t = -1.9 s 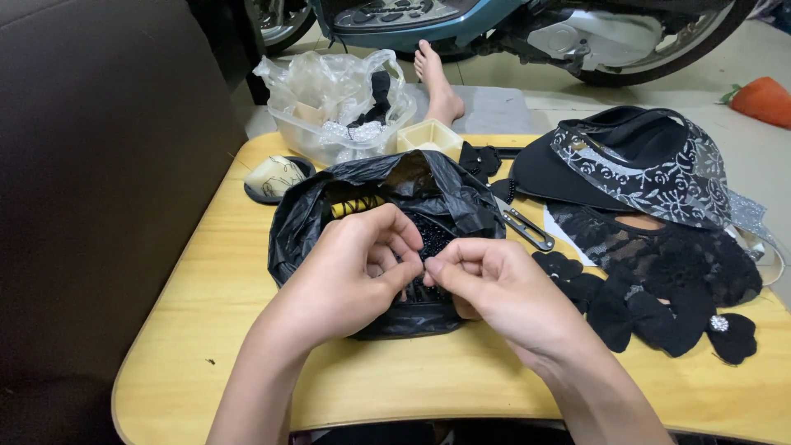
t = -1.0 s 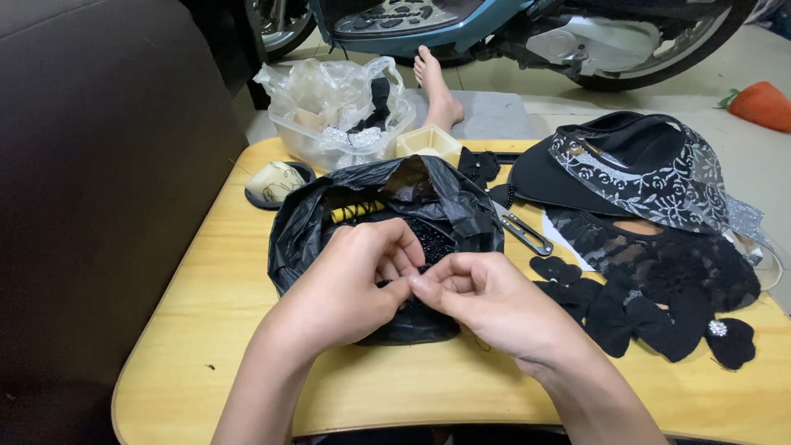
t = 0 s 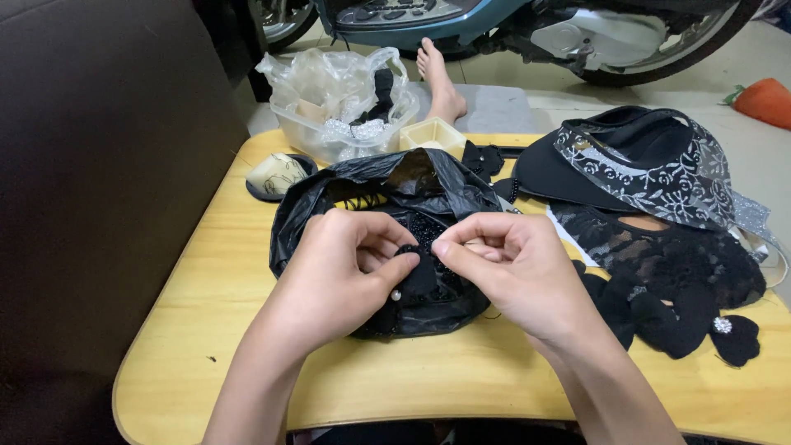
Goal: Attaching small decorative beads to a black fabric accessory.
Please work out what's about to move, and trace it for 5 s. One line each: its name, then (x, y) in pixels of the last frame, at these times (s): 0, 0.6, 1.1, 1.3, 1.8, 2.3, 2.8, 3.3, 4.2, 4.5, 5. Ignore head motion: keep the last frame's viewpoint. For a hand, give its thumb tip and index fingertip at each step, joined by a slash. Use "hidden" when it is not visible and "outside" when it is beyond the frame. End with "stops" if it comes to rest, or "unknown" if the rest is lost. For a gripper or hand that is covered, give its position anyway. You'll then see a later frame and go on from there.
black fabric bow with pearl: (403, 284) (416, 278) (421, 281) (423, 283) (418, 285) (340, 272) (233, 271) (218, 263) (353, 320) (303, 285) (221, 269)
threaded sewing needle: (427, 256) (425, 235) (430, 232) hidden hidden hidden (427, 232) (428, 233) hidden hidden hidden
left hand: (416, 260)/(418, 259) (416, 244)/(414, 238) (418, 241)/(420, 242) (419, 243)/(419, 243) (413, 242)/(415, 245) (336, 229)/(340, 229) (212, 237)/(214, 238) (191, 229)/(200, 229) (370, 261)/(376, 278) (306, 239)/(314, 246) (199, 231)/(208, 232)
right hand: (436, 246)/(433, 257) (435, 240)/(430, 239) (435, 239)/(430, 239) (436, 242)/(429, 226) (422, 243)/(418, 230) (420, 227)/(426, 254) (434, 231)/(441, 255) (441, 228)/(448, 252) (352, 253)/(345, 232) (368, 254)/(369, 274) (398, 240)/(406, 257)

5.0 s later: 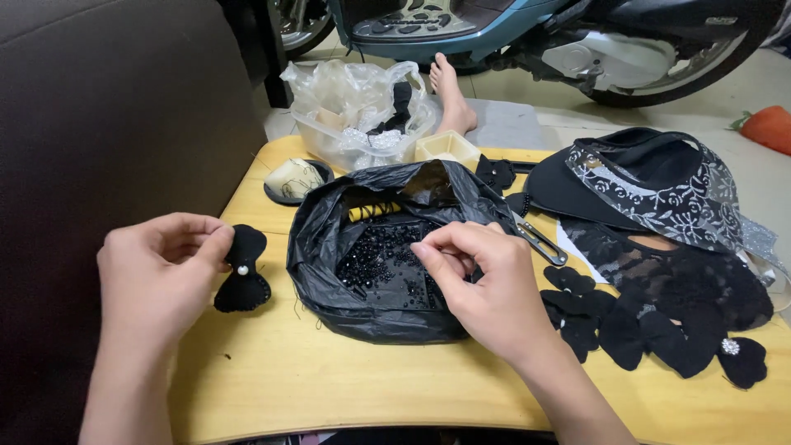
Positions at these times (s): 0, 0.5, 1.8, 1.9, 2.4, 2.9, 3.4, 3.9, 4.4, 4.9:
black fabric bow with pearl: (243, 269) (254, 267) (416, 272) (416, 272) (416, 271) (423, 261) (441, 262) (389, 283) (351, 289) (382, 287)
threaded sewing needle: hidden hidden (412, 235) (412, 235) (413, 235) (422, 233) (500, 205) (578, 178) (535, 202) (494, 226)
left hand: (225, 232)/(233, 233) (236, 229)/(239, 228) (403, 234)/(405, 236) (402, 234)/(404, 234) (403, 233)/(405, 235) (409, 232)/(410, 228) (444, 241)/(447, 236) (382, 244)/(388, 237) (362, 249)/(375, 246) (397, 252)/(398, 243)
right hand: (417, 249)/(425, 266) (488, 222)/(486, 221) (425, 252)/(411, 247) (424, 253)/(410, 246) (425, 252)/(411, 245) (427, 242)/(423, 255) (459, 220)/(453, 224) (581, 180)/(567, 193) (554, 189)/(540, 209) (548, 198)/(543, 217)

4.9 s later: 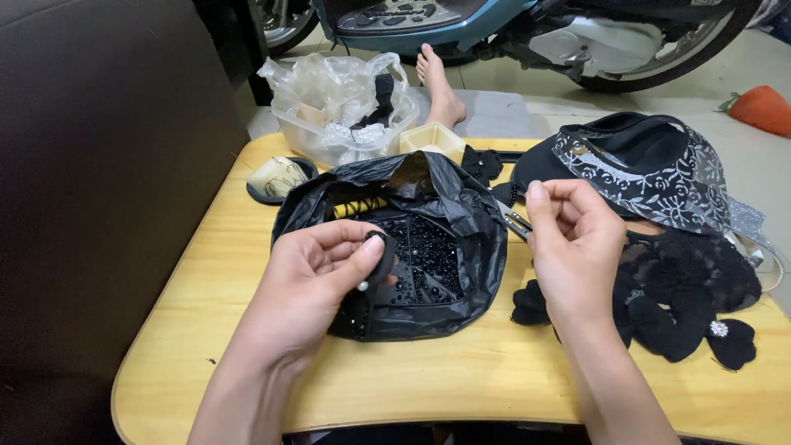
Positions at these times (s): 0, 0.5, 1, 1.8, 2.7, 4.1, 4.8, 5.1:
black fabric bow with pearl: (368, 282) (406, 289) (407, 289) (418, 288) (423, 289) (376, 266) (386, 276) (327, 269)
threaded sewing needle: (478, 216) (437, 241) (435, 247) hidden hidden hidden hidden hidden
left hand: (382, 246)/(384, 237) (421, 259)/(423, 250) (423, 257)/(425, 249) (431, 257)/(435, 247) (436, 256)/(441, 249) (377, 231)/(377, 233) (392, 227)/(393, 228) (329, 221)/(330, 219)
right hand: (533, 185)/(530, 204) (445, 233)/(442, 236) (445, 236)/(442, 239) (448, 240)/(445, 245) (447, 245)/(439, 241) (428, 240)/(423, 222) (428, 236)/(429, 240) (504, 195)/(484, 205)

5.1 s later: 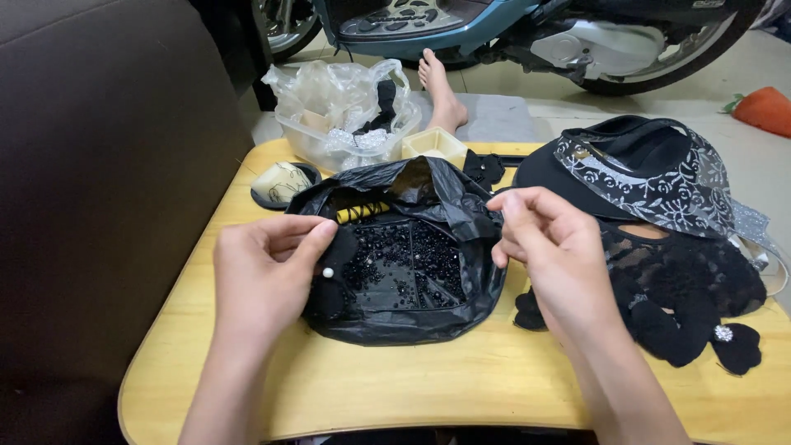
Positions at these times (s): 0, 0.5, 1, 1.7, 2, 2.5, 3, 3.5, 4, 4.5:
black fabric bow with pearl: (330, 273) (346, 278) (348, 279) (350, 280) (349, 280) (353, 283) (351, 282) (347, 266) (357, 259) (350, 257)
threaded sewing needle: hidden (508, 212) hidden hidden hidden hidden (502, 207) (493, 203) stops
left hand: (332, 227)/(333, 224) (345, 237)/(344, 232) (349, 239)/(347, 233) (351, 238)/(349, 232) (351, 237)/(350, 232) (357, 242)/(356, 236) (354, 241)/(355, 236) (352, 222)/(363, 222) (371, 234)/(357, 218) (349, 217)/(358, 220)
right hand: (505, 200)/(486, 210) (525, 200)/(507, 197) (498, 217)/(477, 214) (515, 212)/(495, 207) (512, 212)/(489, 206) (508, 211)/(488, 205) (524, 206)/(505, 199) (511, 209)/(490, 208) stops

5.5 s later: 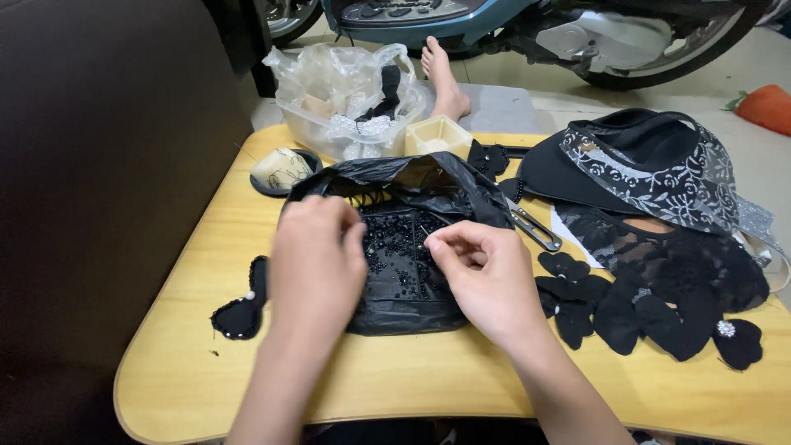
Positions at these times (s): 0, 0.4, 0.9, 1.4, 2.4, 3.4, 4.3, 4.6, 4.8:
left hand: (357, 229)/(355, 226) (396, 223)/(395, 225) (394, 226)/(391, 230) (406, 221)/(402, 223) (384, 226)/(386, 227) (406, 223)/(408, 210) (415, 229)/(418, 213) stops

